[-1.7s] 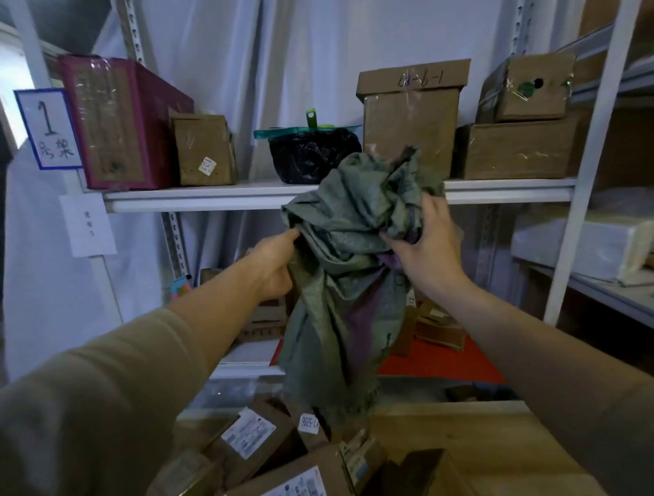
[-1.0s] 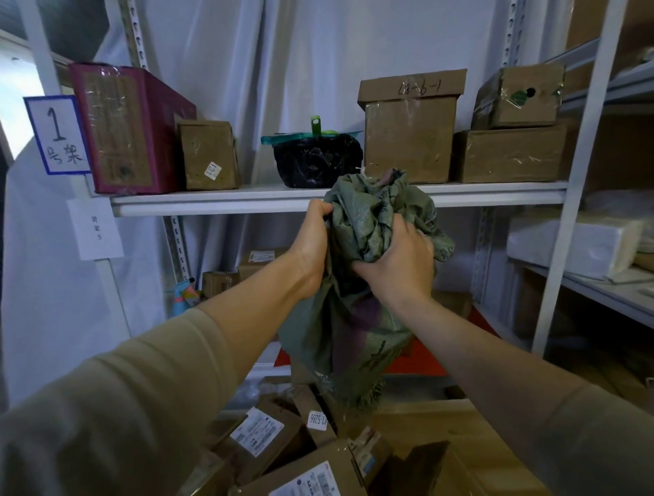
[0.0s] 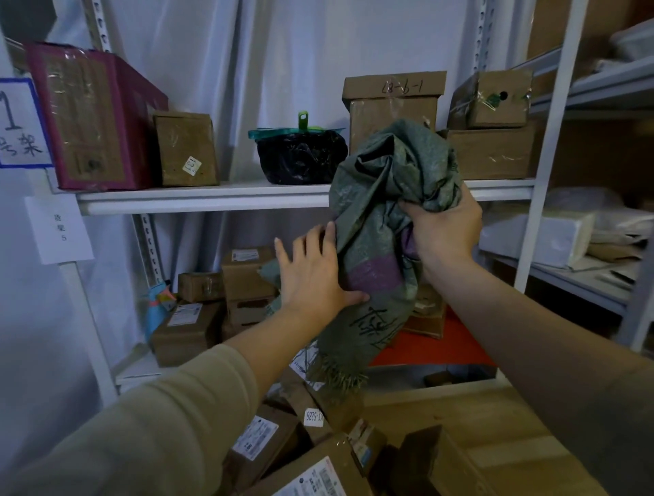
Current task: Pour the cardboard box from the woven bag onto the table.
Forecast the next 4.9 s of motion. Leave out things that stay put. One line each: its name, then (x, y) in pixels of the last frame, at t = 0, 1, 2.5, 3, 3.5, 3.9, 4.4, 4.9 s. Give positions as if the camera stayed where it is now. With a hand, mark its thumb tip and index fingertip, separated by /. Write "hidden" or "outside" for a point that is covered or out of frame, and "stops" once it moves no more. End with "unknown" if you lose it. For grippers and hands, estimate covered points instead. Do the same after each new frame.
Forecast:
green woven bag: (383, 235) (393, 248) (458, 260) (407, 266) (410, 273) (436, 268) (500, 246) (511, 231)
left hand: (369, 294)/(327, 220) (348, 227)/(374, 241) (372, 278)/(388, 294) (342, 301)/(350, 300) (326, 273)/(331, 284) (367, 248)/(370, 261) (463, 194)/(429, 223) (434, 279)/(389, 271)
right hand: (398, 194)/(430, 179) (363, 259)/(425, 226) (438, 235)/(447, 201) (410, 242)/(418, 211) (421, 252)/(425, 224) (419, 263)/(434, 231) (429, 266)/(472, 238) (516, 220)/(563, 209)

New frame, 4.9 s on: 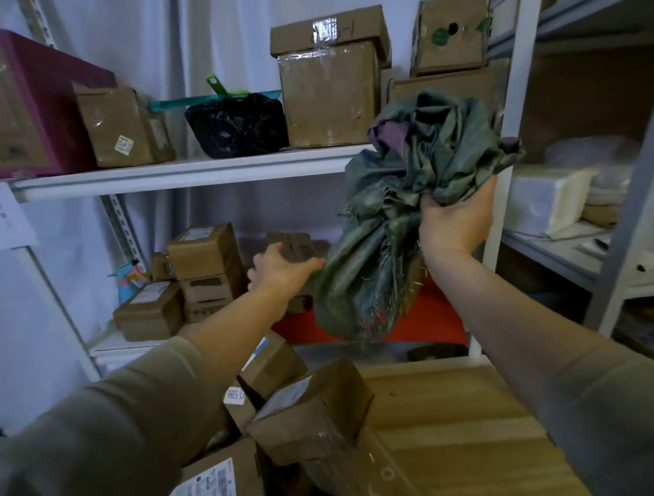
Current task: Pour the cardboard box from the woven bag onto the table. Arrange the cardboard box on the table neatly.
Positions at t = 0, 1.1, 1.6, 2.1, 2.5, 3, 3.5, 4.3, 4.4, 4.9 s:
green woven bag: (409, 199) (447, 263) (492, 291) (503, 352) (499, 355) (524, 353) (502, 374) stops
cardboard box with blue-edged label: (271, 363) (271, 363) (271, 363) (271, 363) (271, 363) (271, 363) (271, 363) (271, 363) (251, 354) (299, 333)
long cardboard box with glossy tape: (310, 411) (310, 411) (310, 411) (310, 411) (310, 411) (310, 411) (310, 411) (368, 396) (380, 395) (425, 370)
flat cardboard box with small number sticker: (237, 401) (237, 401) (237, 401) (237, 401) (237, 401) (237, 401) (237, 401) (233, 395) (242, 401) (253, 363)
left hand: (329, 257)/(295, 249) (419, 240)/(415, 269) (468, 307)/(451, 325) (497, 353)/(480, 354) (477, 364)/(473, 368) (449, 299)/(449, 297) (172, 338)/(173, 325) (236, 395)/(203, 350) (250, 376)/(219, 341) (322, 383)/(309, 342)
right hand: (425, 186)/(485, 168) (445, 306)/(454, 270) (504, 332)/(500, 314) (522, 391)/(506, 373) (492, 401)/(500, 367) (454, 351)/(472, 319) (224, 396)/(242, 323) (278, 445)/(268, 402) (298, 429)/(285, 388) (366, 393)/(356, 344)

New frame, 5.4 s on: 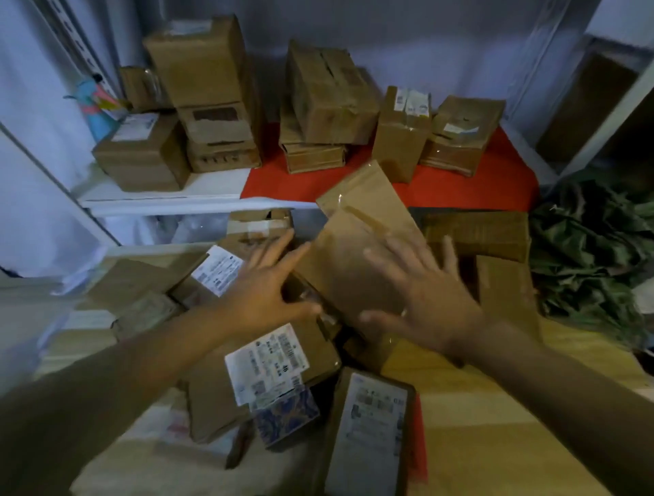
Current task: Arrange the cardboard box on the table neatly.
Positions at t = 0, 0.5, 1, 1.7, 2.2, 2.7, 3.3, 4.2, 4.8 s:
flat oblong cardboard box with label 46: (264, 368) (270, 362) (273, 357) (154, 429) (51, 415) (41, 422) (62, 459) (57, 449) (57, 449)
cardboard box with faded white label: (128, 284) (128, 284) (128, 284) (128, 284) (128, 284) (128, 284) (128, 284) (128, 300) (54, 282)
box with blue ornamental pattern: (286, 419) (286, 419) (286, 419) (275, 363) (287, 368) stops
flat cardboard box with small number sticker: (353, 271) (398, 288) stops
dark cardboard box with long label: (368, 435) (396, 458) (500, 456) (500, 456) hidden hidden hidden hidden hidden
red printed box: (418, 440) (418, 440) (418, 440) (395, 426) (265, 456) (265, 456) (265, 456) hidden hidden
left hand: (321, 307)/(310, 237) (280, 415)/(284, 319) (291, 405)/(274, 312) (180, 470)/(125, 386) (68, 415)/(27, 382) (15, 433)/(46, 419) (27, 490)/(33, 469) (129, 304)/(147, 259) (36, 278)/(76, 293)
right hand: (361, 311)/(363, 244) (330, 426)/(288, 351) (444, 361)/(424, 300) (302, 454)/(270, 391) (77, 469)/(106, 374) (49, 420)/(47, 405) (91, 388)/(96, 370) (108, 335)/(142, 277) (110, 323)/(147, 281)

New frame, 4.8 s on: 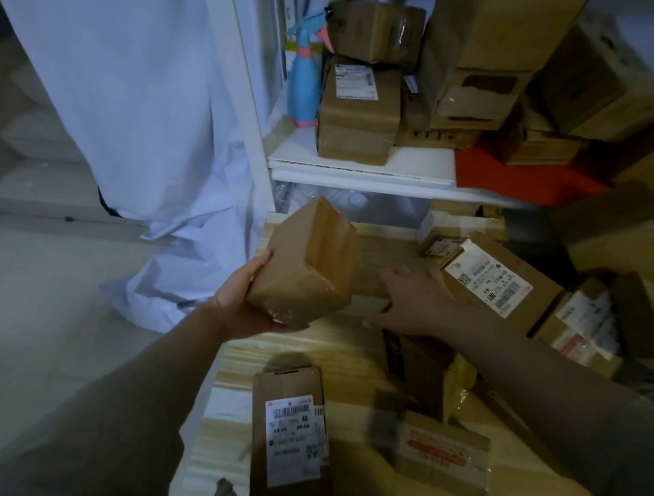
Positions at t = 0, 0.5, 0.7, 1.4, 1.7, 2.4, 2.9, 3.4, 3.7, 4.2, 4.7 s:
cardboard box with faded white label: (305, 263) (328, 275) (330, 281) (299, 258) (292, 251) stops
taped cardboard box with black stripe: (427, 368) (427, 368) (427, 368) (427, 368) (427, 368) (447, 355) (367, 332) (372, 282) (387, 294) (381, 271) (369, 294)
left hand: (280, 254)/(300, 273) (299, 244)/(323, 277) (300, 279)/(308, 283) (321, 306)/(316, 259) (360, 305)/(331, 247) (472, 386)/(409, 291) (318, 300)/(322, 318) (314, 295)/(357, 308) (326, 281)/(362, 320) (360, 302)/(362, 328) (378, 304)/(349, 290)
right hand: (361, 320)/(376, 273) (360, 309)/(363, 258) (361, 311)/(354, 263) (366, 321)/(381, 275) (368, 322)/(384, 274) (450, 303)/(437, 294) (447, 311)/(446, 298) (455, 305)/(456, 247) (432, 284)/(419, 261) (389, 291)/(397, 281) (397, 297)/(380, 283)

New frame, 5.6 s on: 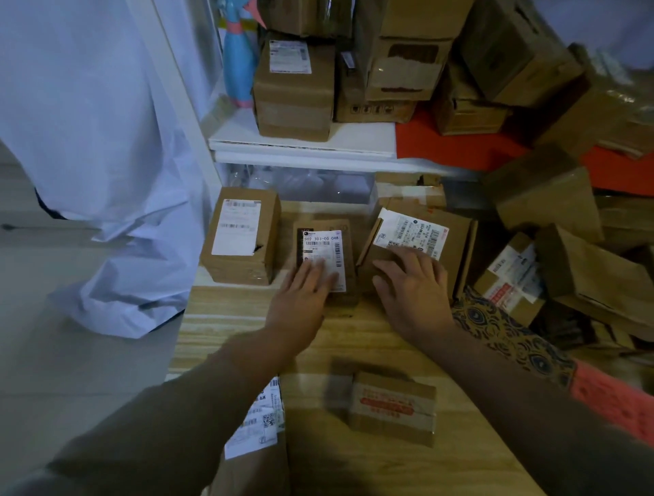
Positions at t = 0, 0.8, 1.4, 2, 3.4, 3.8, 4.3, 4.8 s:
flat oblong cardboard box with label 46: (253, 435) (253, 435) (249, 437) (238, 366) (230, 311) stops
taped cardboard box with black stripe: (324, 258) (312, 232) stops
square flat cardboard box with label 001: (417, 248) (417, 246) (358, 300) (359, 344) (336, 326) (337, 326) (344, 339) (344, 339)
cardboard box with arc logo and label: (386, 305) (386, 305) (386, 305) (386, 305) (410, 255) (422, 257) (417, 244) (379, 311)
left hand: (323, 310)/(333, 262) (391, 242)/(372, 257) (329, 349)/(288, 344) (240, 398)/(237, 344) (341, 349)/(325, 318) (377, 317)/(354, 290) (362, 278)/(340, 273) (364, 299)/(353, 293)
right hand: (376, 279)/(377, 262) (421, 251)/(472, 227) (394, 288)/(395, 269) (402, 302)/(404, 308) (382, 271)/(443, 241) (382, 265)/(439, 236) (435, 242)/(472, 216) (413, 309)/(401, 270)

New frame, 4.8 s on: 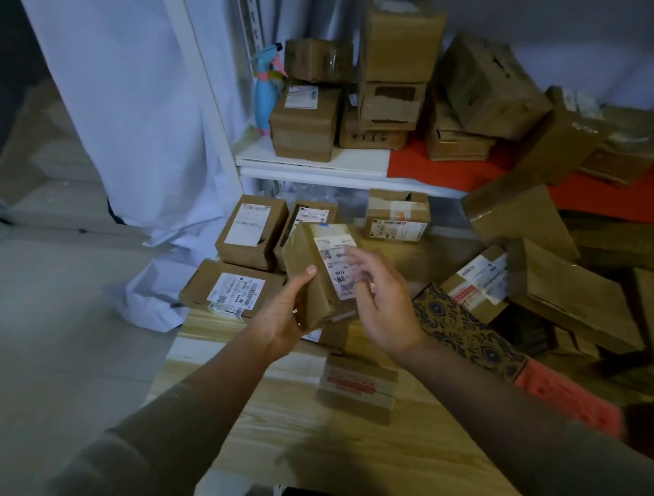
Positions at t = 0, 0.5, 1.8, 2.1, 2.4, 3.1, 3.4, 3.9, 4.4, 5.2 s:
cardboard box with arc logo and label: (327, 274) (299, 312) (203, 373) (203, 373) (203, 373) (213, 347) (219, 345) (219, 345) (219, 345) hidden
small cardboard box with red-printed tape: (357, 389) (357, 389) (340, 380) (341, 379) (323, 395) (298, 374) stops
box with blue ornamental pattern: (470, 332) (470, 332) (470, 332) (470, 332) (470, 332) (470, 332) (477, 343) (426, 345) (392, 381) (389, 343)
left hand: (320, 268)/(324, 274) (306, 317)/(297, 312) (324, 405)/(302, 336) (315, 370)/(315, 366) (287, 375)/(275, 357) (232, 384)/(232, 325) (329, 358)/(316, 304) (375, 354)/(357, 314) (347, 339)/(329, 315) (389, 208)/(377, 207)
right hand: (353, 274)/(347, 244) (305, 321)/(295, 299) (354, 380)/(351, 380) (367, 340)/(350, 379) (342, 384)/(345, 393) (325, 377)/(333, 375) (392, 344)/(397, 317) (437, 362)/(461, 315) (424, 335)/(423, 323) (408, 231)/(419, 221)

